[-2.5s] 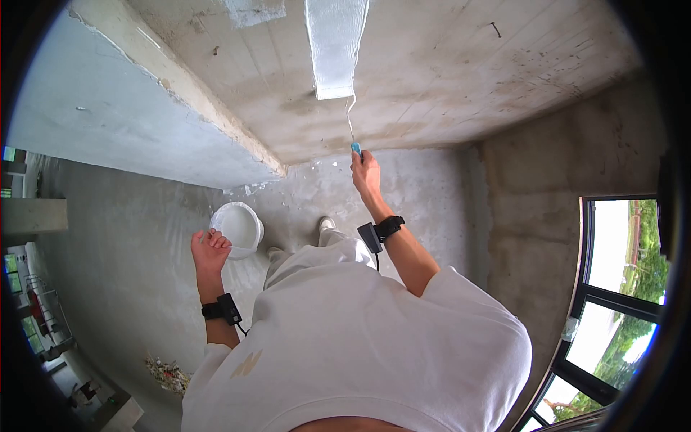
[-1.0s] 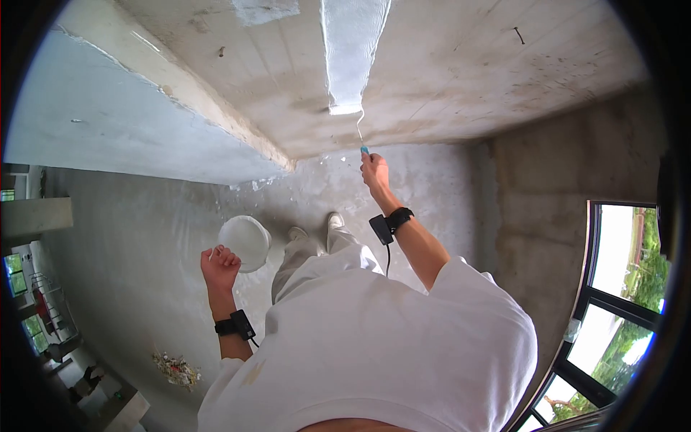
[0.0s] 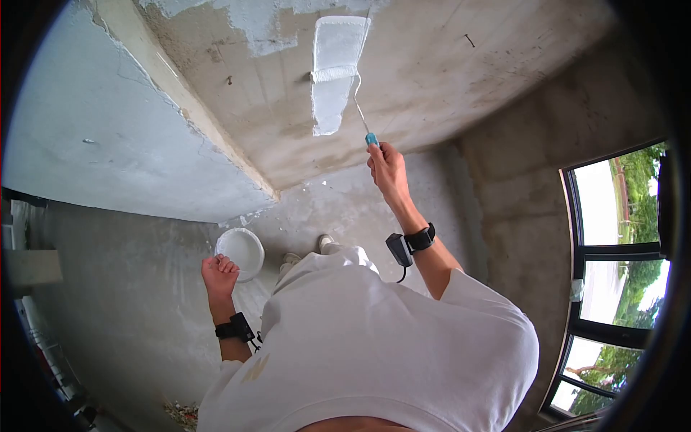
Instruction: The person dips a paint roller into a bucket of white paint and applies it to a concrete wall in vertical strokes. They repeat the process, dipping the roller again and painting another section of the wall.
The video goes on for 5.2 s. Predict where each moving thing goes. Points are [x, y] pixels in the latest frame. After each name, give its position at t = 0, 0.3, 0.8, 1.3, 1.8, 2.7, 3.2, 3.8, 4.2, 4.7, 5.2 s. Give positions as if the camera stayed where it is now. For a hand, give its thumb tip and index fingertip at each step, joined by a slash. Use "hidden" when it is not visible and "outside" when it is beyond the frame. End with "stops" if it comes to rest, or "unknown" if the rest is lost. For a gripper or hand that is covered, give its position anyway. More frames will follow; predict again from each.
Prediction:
small paint roller with blue handle: [355, 97] [362, 85] [380, 41] [359, 82] [353, 116] [347, 109] [344, 50] [337, 88] [335, 117] [337, 137] [337, 147]
white paint bucket: [240, 254] [245, 258] [240, 260] [243, 261] [244, 261] [246, 264] stops
left hand: [212, 256]/[219, 259] [217, 259]/[224, 262] [215, 260]/[221, 263] [215, 261]/[222, 264] [217, 263]/[223, 266] [218, 265]/[224, 268] [219, 264]/[225, 267] [216, 268]/[223, 270] stops
right hand: [373, 146]/[370, 155] [380, 140]/[376, 150] [398, 112]/[389, 121] [377, 141]/[375, 150] [367, 162]/[371, 168] [362, 158]/[365, 164] [363, 123]/[360, 132] [351, 148]/[351, 158] [349, 164]/[353, 173] [347, 172]/[350, 180] [344, 171]/[349, 179]

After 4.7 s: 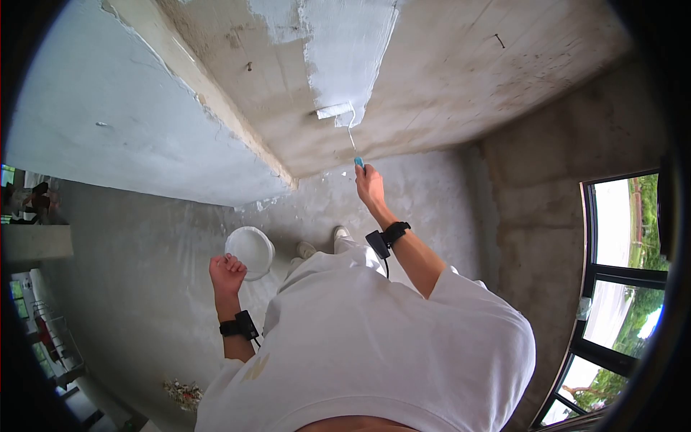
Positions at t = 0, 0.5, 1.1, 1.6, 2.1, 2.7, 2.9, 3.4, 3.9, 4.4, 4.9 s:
small paint roller with blue handle: [350, 130] [350, 140] [351, 143] [350, 148] [359, 133] [364, 143] [365, 142] [378, 117] [392, 99] [384, 121] [411, 72]
right hand: [358, 167]/[361, 175] [356, 166]/[360, 175] [357, 167]/[361, 176] [355, 166]/[357, 178] [366, 165]/[367, 174] [368, 162]/[370, 172] [369, 160]/[372, 169] [390, 155]/[391, 167] [405, 149]/[401, 161] [396, 157]/[395, 168] [426, 134]/[419, 148]

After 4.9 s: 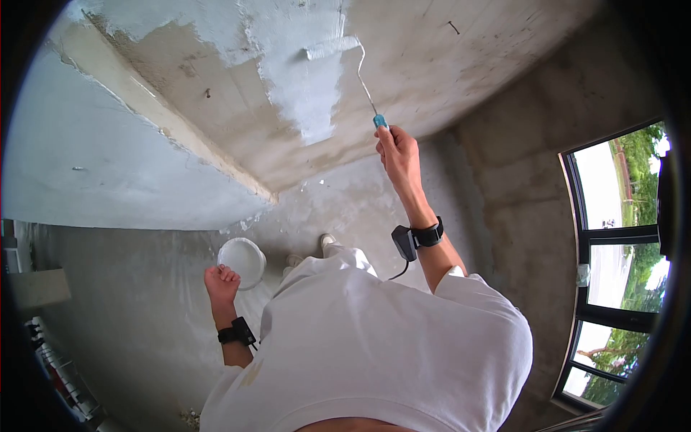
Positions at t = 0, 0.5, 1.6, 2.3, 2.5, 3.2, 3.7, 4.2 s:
small paint roller with blue handle: [358, 72] [381, 29] [353, 55] [331, 92] [331, 114] [292, 33] [272, 16] [291, 119]
white paint bucket: [241, 264] [239, 263] [240, 266] [241, 264] [241, 265] [239, 269] [231, 275] [225, 283]
left hand: [214, 265]/[220, 268] [213, 265]/[219, 268] [213, 268]/[219, 271] [215, 267]/[221, 270] [215, 267]/[221, 270] [213, 270]/[218, 273] [207, 277]/[212, 279] [204, 283]/[209, 285]
right hand: [381, 129]/[377, 143] [394, 81]/[385, 98] [372, 105]/[370, 129] [342, 135]/[342, 154] [342, 152]/[345, 168] [323, 99]/[324, 119] [289, 95]/[288, 117] [306, 166]/[308, 179]

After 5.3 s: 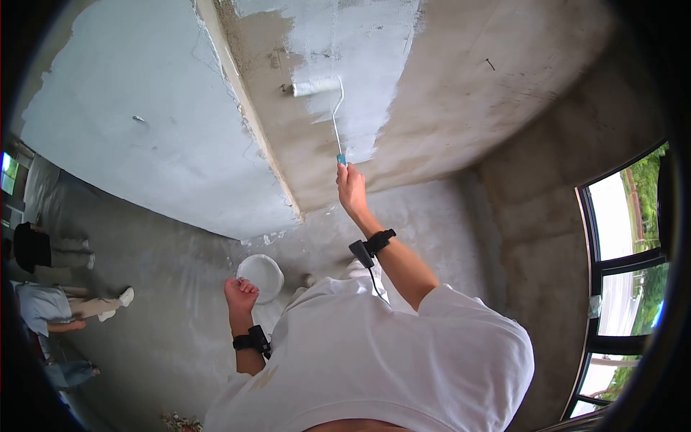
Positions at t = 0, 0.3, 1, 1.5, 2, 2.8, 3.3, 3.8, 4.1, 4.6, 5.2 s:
small paint roller with blue handle: [334, 114] [334, 154] [332, 77] [335, 144] [324, 182] [286, 264] [288, 266] [316, 257] [357, 239] [392, 221] [382, 206]
white paint bucket: [259, 279] [253, 284] [257, 279] [257, 278] [254, 272] [269, 269] [272, 268] [298, 259] [345, 239] [384, 222] [361, 213]
left hand: [234, 278]/[239, 280] [230, 281]/[234, 284] [232, 277]/[237, 280] [234, 275]/[238, 278] [235, 268]/[239, 271] [252, 260]/[256, 264] [255, 257]/[260, 262] [280, 247]/[284, 253] [327, 227]/[332, 233] [366, 207]/[370, 214] [346, 198]/[351, 204]
right hand: [341, 163]/[342, 176] [343, 191]/[345, 201] [342, 132]/[340, 147] [345, 185]/[346, 196] [349, 211]/[356, 222] [318, 272]/[328, 268] [318, 273]/[329, 270] [341, 267]/[348, 263] [385, 245]/[389, 242] [417, 227]/[418, 226] [415, 225]/[420, 222]

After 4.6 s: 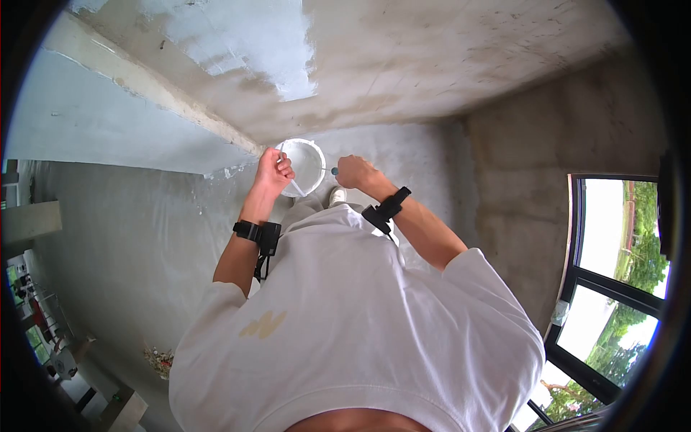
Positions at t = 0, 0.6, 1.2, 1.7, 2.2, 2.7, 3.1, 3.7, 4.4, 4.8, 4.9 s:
small paint roller with blue handle: [312, 166] [298, 150] [291, 133] [304, 114] [311, 107] [315, 99] [327, 84] [340, 52] [339, 65] [336, 71] [337, 73]
white paint bucket: [298, 167] [272, 157] [264, 145] [267, 138] [268, 134] [270, 126] [274, 114] [268, 132] [253, 135] [251, 140] [249, 142]
left hand: [278, 151]/[281, 158] [258, 139]/[261, 146] [242, 126]/[247, 132] [246, 118]/[250, 125] [247, 113]/[252, 120] [248, 105]/[252, 112] [251, 93]/[255, 100] [246, 111]/[250, 116] [229, 121]/[235, 127] [227, 127]/[231, 133] [226, 129]/[230, 135]
right hand: [340, 177]/[345, 175] [333, 175]/[342, 172] [330, 158]/[339, 153] [338, 147]/[348, 144] [341, 141]/[349, 143] [342, 133]/[350, 142] [348, 120]/[356, 135] [352, 98]/[349, 108] [349, 105]/[347, 116] stops

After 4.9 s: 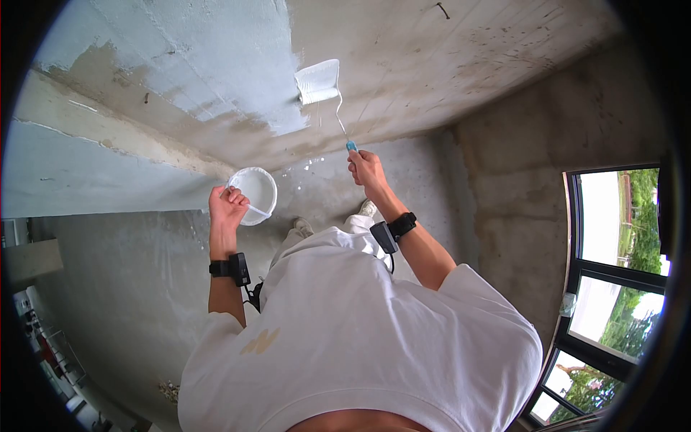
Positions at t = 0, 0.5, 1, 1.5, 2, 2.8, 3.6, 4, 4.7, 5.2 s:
small paint roller with blue handle: [337, 112] [335, 121] [334, 128] [336, 133] [347, 119] [344, 129] [333, 144] [335, 140] [356, 102] [358, 84]
white paint bucket: [250, 195] [247, 200] [248, 208] [250, 219] [246, 223] [254, 223] [255, 234] [249, 240] [244, 228] [242, 232]
left hand: [223, 185]/[229, 191] [218, 194]/[225, 199] [222, 208]/[229, 212] [221, 221]/[227, 225] [219, 223]/[225, 226] [228, 227]/[233, 230] [227, 250]/[233, 249] [225, 252]/[230, 251] [221, 231]/[227, 234] [222, 234]/[225, 236]
right hand: [351, 153]/[350, 163] [348, 151]/[347, 162] [348, 152]/[349, 161] [345, 151]/[345, 161] [361, 150]/[361, 160] [355, 150]/[356, 161] [337, 157]/[339, 165] [342, 156]/[342, 165] [374, 145]/[372, 156] [377, 144]/[373, 155]

